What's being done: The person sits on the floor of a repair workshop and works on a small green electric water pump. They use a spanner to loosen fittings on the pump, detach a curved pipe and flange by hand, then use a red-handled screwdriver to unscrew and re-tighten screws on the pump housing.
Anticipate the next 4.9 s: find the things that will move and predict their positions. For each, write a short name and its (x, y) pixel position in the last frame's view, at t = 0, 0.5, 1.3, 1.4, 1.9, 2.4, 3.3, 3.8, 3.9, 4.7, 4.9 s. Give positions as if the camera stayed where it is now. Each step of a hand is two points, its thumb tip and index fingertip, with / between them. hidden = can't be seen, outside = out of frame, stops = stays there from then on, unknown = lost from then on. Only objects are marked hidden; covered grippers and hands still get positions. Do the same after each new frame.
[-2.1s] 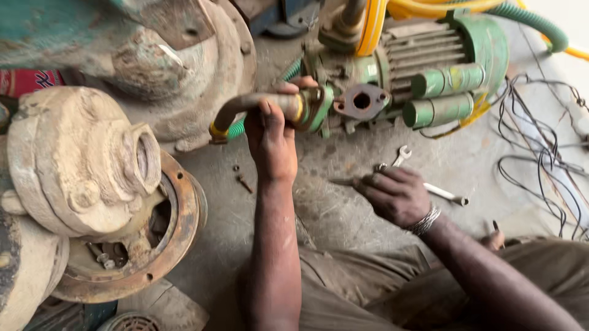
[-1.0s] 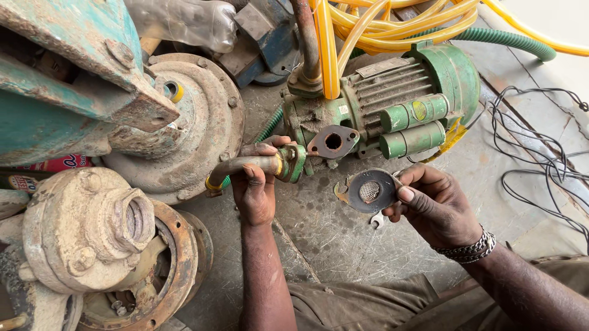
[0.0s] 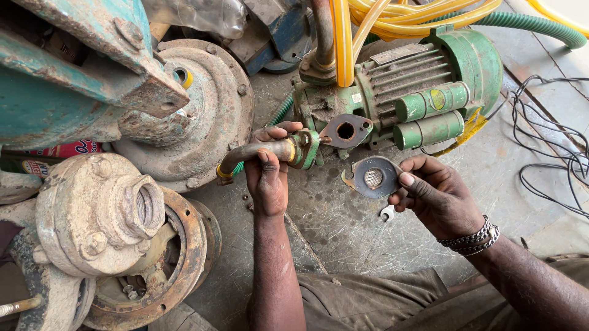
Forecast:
curved metal pipe with green flange: (269, 151) (250, 163) (253, 166) (255, 164) (270, 156) (210, 159) (212, 153) (208, 154) (207, 153) (202, 152) (201, 158)
black gasket with mesh strainer: (374, 177) (319, 215) (286, 208) (282, 207) (263, 203) stops
small rusty bolt: hidden hidden (314, 148) (317, 147) (309, 157) (299, 215) (271, 233) stops
left hand: (262, 155)/(282, 133) (277, 155)/(299, 136) (281, 158)/(302, 141) (284, 154)/(304, 139) (319, 155)/(326, 141) (207, 152)/(215, 137) (172, 168)/(198, 146) (178, 165)/(203, 145) (177, 164)/(202, 143) (184, 162)/(208, 140) (190, 150)/(215, 137)
right hand: (410, 178)/(402, 171) (343, 211)/(341, 207) (347, 161)/(352, 139) (344, 152)/(343, 129) (322, 150)/(322, 142) (295, 220)/(301, 214) (226, 188)/(242, 127) (243, 176)/(240, 132) (241, 171)/(243, 142) (219, 240)/(243, 166) (260, 230)/(256, 168)

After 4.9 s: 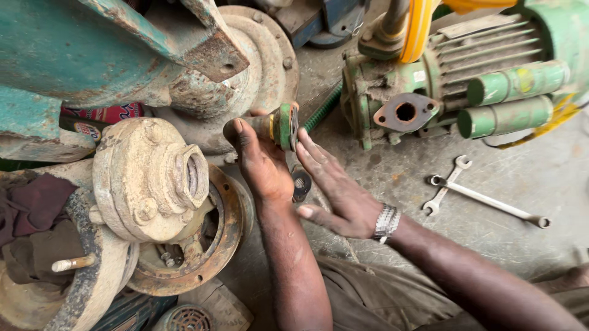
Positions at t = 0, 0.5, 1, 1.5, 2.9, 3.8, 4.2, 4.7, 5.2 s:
curved metal pipe with green flange: (263, 127) (321, 168) (315, 174) stops
green electric water pump: (465, 74) (465, 74) (448, 77) (420, 73) (419, 81) (481, 111) (474, 121) (469, 108) (468, 90)
black power cord with yellow tape: (548, 124) (548, 124) (548, 124) outside outside stops
left hand: (236, 122)/(259, 111) (321, 145)/(312, 140) (317, 159)/(291, 173) (307, 158)/(252, 177) (334, 50)/(313, 9) (391, 159)/(364, 134) (392, 162)/(365, 138) (387, 154)/(369, 129) (354, 105)/(347, 82)
right hand: (301, 212)/(301, 146) (538, 130)/(566, 83) (553, 99)/(585, 58) (479, 157)/(499, 165) (528, 54)/(528, 44) unknown

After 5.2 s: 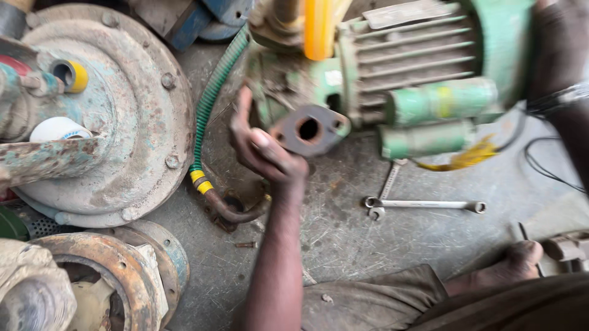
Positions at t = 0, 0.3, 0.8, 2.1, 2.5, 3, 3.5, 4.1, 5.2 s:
green electric water pump: (391, 78) (344, 57) (354, 48) (357, 50) (359, 46) (360, 58) stops
red-handled screwdriver: hidden hidden outside hidden hidden (570, 80) (417, 130) (408, 123) (408, 118)
left hand: (258, 132)/(248, 95) (202, 56)/(206, 15) (338, 48)/(298, 4) (419, 40)/(396, 48) (422, 39)/(393, 45) (462, 141)/(438, 113) (450, 128)/(425, 115) (440, 118)/(419, 113) (437, 114)/(423, 114)
right hand: (537, 9)/outside (492, 67)/(503, 25) (340, 182)/(368, 134) outside outside outside (509, 157)/(483, 145) (500, 147)/(473, 136) (496, 143)/(469, 131)

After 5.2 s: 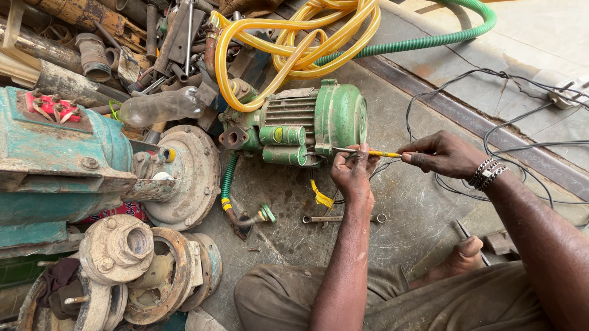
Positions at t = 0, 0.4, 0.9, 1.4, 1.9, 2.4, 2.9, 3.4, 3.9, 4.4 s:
red-handled screwdriver: (398, 155) (399, 152) (398, 151) (400, 146) (401, 148) (401, 144) (400, 147) (402, 138) (391, 150) (398, 151)
left hand: (363, 147)/(359, 148) (360, 147)/(358, 149) (365, 147)/(366, 146) (373, 146)/(366, 137) (377, 148)/(371, 140) (375, 143)/(373, 139) (373, 143)/(369, 141) (362, 139)/(364, 139) (353, 146)/(355, 145) (354, 146)/(357, 145)
right hand: (404, 160)/(398, 155) (418, 152)/(401, 149) (409, 161)/(407, 146) (425, 151)/(426, 144) (423, 140)/(433, 155) (427, 138)/(425, 151) (421, 148)/(419, 151) (422, 147)/(410, 133) (407, 159)/(398, 146) (416, 149)/(405, 152)

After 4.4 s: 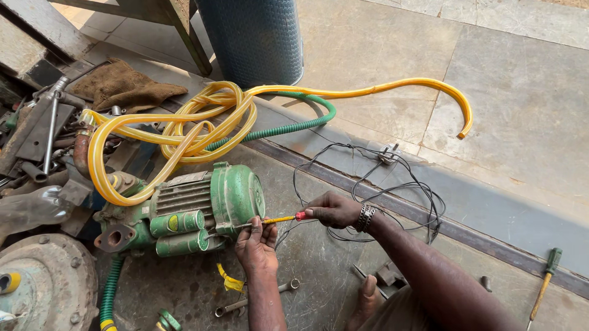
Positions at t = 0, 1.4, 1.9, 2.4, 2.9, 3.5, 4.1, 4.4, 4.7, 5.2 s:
left hand: (255, 220)/(258, 219) (268, 216)/(269, 216) (265, 219)/(265, 218) (261, 219)/(262, 217) stops
right hand: (306, 213)/(299, 217) (319, 220)/(308, 208) (317, 219)/(305, 210) (306, 221)/(291, 209) (310, 222)/(295, 213) (306, 227)/(286, 219) (308, 230)/(290, 219) (307, 233)/(289, 221) (306, 224)/(294, 227) (307, 224)/(293, 216)

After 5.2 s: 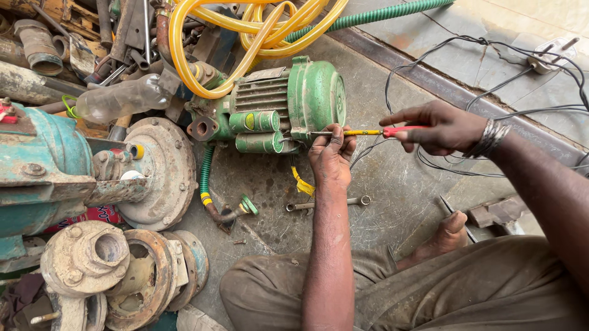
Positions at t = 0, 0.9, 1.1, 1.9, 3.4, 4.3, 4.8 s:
right hand: (396, 139)/(380, 128) (395, 127)/(389, 123) (397, 129)/(388, 135) (399, 126)/(385, 137) (401, 130)/(383, 120) (392, 139)/(376, 130) (397, 141)/(373, 128)

